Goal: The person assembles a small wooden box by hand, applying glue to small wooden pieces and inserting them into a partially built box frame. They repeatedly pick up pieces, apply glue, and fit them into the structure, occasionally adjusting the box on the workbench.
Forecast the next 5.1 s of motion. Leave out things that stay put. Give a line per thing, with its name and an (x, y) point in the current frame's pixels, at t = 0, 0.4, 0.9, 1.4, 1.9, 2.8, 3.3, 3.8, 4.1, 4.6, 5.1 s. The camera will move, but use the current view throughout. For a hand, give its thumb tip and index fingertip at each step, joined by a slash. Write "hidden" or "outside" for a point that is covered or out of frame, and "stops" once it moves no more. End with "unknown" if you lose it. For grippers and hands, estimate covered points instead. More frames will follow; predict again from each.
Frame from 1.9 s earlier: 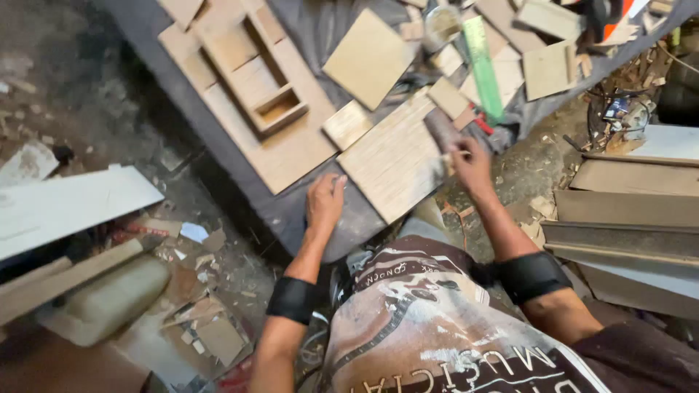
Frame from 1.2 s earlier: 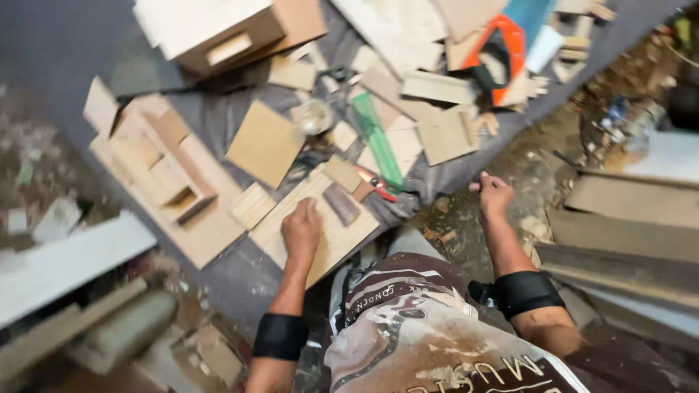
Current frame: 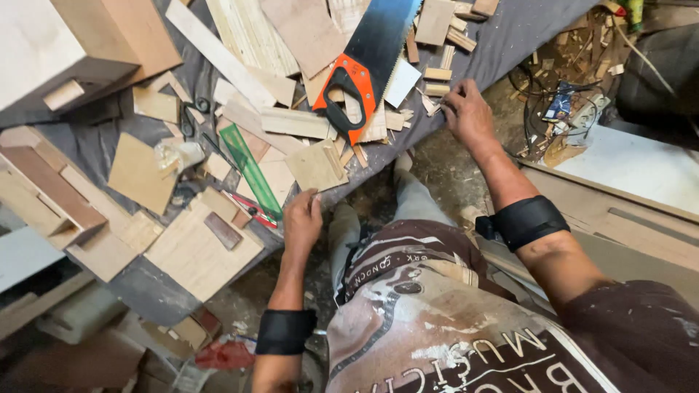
thin small wooden strip: hidden hidden hidden hidden hidden hidden (415, 99) (220, 297) (190, 323) (98, 282) (38, 274)
left hand: (316, 197)/(314, 191) (351, 181)/(349, 173) (327, 210)/(324, 203) (369, 193)/(364, 184) (365, 194)/(358, 185) (353, 206)/(346, 196) (377, 158)/(376, 145) (229, 292)/(237, 285) (199, 315)/(206, 308) (123, 304)/(121, 299) (82, 262)/(51, 251)
right hand: (443, 108)/(444, 100) (396, 151)/(403, 143) (425, 132)/(428, 131) (436, 124)/(438, 117) (455, 21)/outside outside (439, 83)/(435, 77) (216, 306)/(210, 304) (180, 336)/(172, 340) (97, 282)/(98, 278) (37, 269)/(30, 267)

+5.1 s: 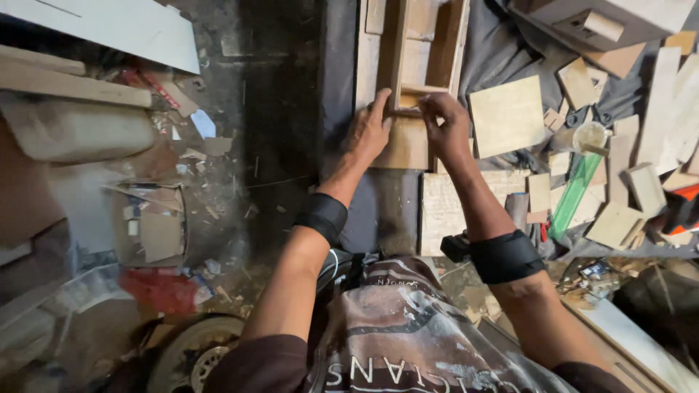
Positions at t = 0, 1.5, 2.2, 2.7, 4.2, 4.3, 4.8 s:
thin small wooden strip: (410, 108) (402, 95) (415, 100) (493, 154) (565, 160) (562, 161) (551, 161)
flat wooden glue applicator stick: (593, 150) (593, 150) (593, 150) (593, 150) (637, 167) (651, 167) (627, 139)
left hand: (390, 123)/(387, 88) (390, 110)/(401, 91) (398, 112)/(401, 86) (494, 159)/(494, 152) (574, 161)/(567, 142) (572, 158)/(567, 141) (552, 156)/(551, 139)
right hand: (422, 105)/(423, 97) (404, 107)/(400, 103) (422, 99)/(421, 95) (499, 152)/(501, 151) (663, 179)/(658, 175) (673, 181)/(668, 178) (625, 144)/(627, 139)

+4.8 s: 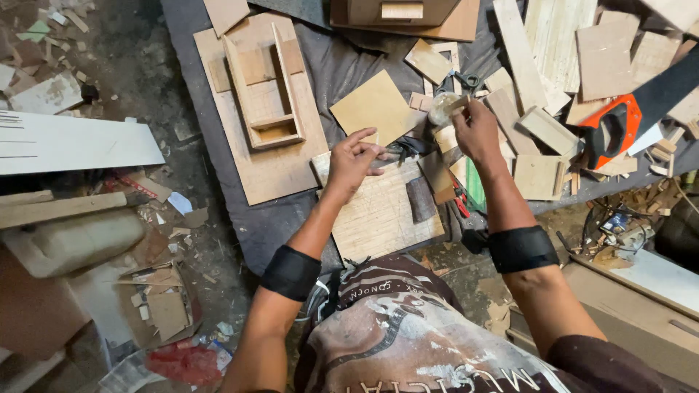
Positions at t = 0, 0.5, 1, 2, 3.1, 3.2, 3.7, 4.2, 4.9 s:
thin small wooden strip: (382, 152) (355, 146) (358, 152) (360, 158) (301, 184) (309, 184) (324, 182) (337, 183) (341, 177)
left hand: (377, 148)/(376, 132) (356, 145)/(354, 128) (360, 148)/(359, 128) (360, 167)/(365, 147) (295, 184)/(304, 183) (302, 183)/(310, 184) (316, 183)/(322, 182) (338, 182)/(340, 183) (343, 178)/(344, 178)
right hand: (458, 110)/(459, 104) (448, 125)/(450, 113) (441, 127)/(445, 119) (375, 176)/(360, 163) (302, 190)/(310, 186) (304, 191)/(310, 181) (331, 201)/(338, 189) (442, 129)/(431, 107) (436, 127)/(442, 116)

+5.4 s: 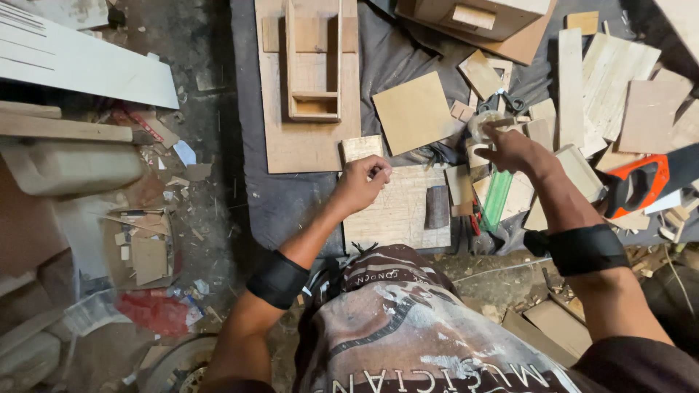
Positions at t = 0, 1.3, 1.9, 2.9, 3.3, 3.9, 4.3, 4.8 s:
thin small wooden strip: (388, 169) (413, 175) (412, 182) (341, 168) (343, 164) (374, 157) stops
left hand: (387, 171)/(389, 171) (404, 177)/(408, 176) (404, 184)/(408, 180) (343, 166)/(348, 169) (347, 161)/(346, 162) (366, 166)/(364, 159) stops
right hand: (479, 149)/(485, 134) (416, 191)/(418, 175) (424, 183)/(422, 179) (481, 137)/(481, 133) (489, 141)/(494, 133) (380, 160)/(395, 154) stops

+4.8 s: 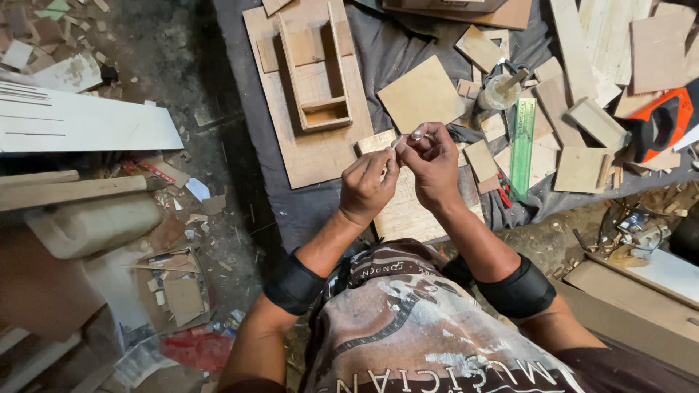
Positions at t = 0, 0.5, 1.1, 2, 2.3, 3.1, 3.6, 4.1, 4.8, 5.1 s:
thin small wooden strip: (395, 144) (396, 146) (367, 155) (357, 163) (346, 165) (311, 175) (299, 132) stops
left hand: (392, 155)/(389, 151) (392, 156)/(389, 150) (368, 153)/(373, 157) (351, 164)/(359, 163) (343, 166)/(353, 164) (306, 178)/(313, 182) (303, 145)/(297, 135) (303, 139)/(293, 128) stops
right hand: (402, 145)/(417, 135) (402, 144)/(416, 139) (401, 161)/(388, 136) (377, 173)/(351, 158) (366, 187)/(347, 169) (317, 172)/(316, 169) (305, 125)/(305, 119) (303, 127)/(304, 121) (298, 130)/(299, 125) (299, 131)/(299, 126)

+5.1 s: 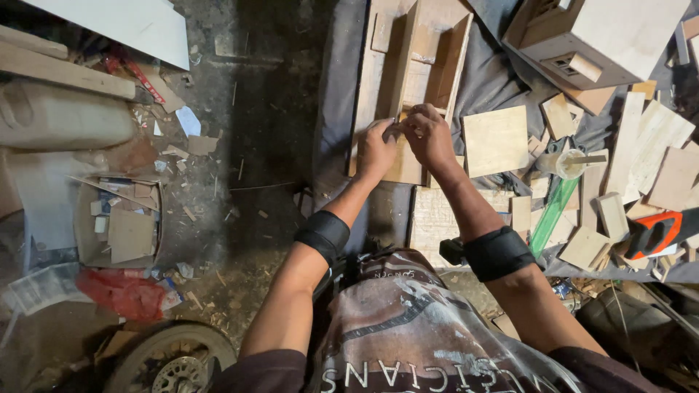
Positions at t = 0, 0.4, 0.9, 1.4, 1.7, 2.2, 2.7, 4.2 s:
left hand: (391, 135)/(391, 119) (390, 135)/(391, 119) (390, 131)/(390, 118) (394, 130)/(394, 121) (395, 127)/(394, 122) (399, 127)/(395, 124) (404, 121)/(398, 122) (394, 122)/(394, 122)

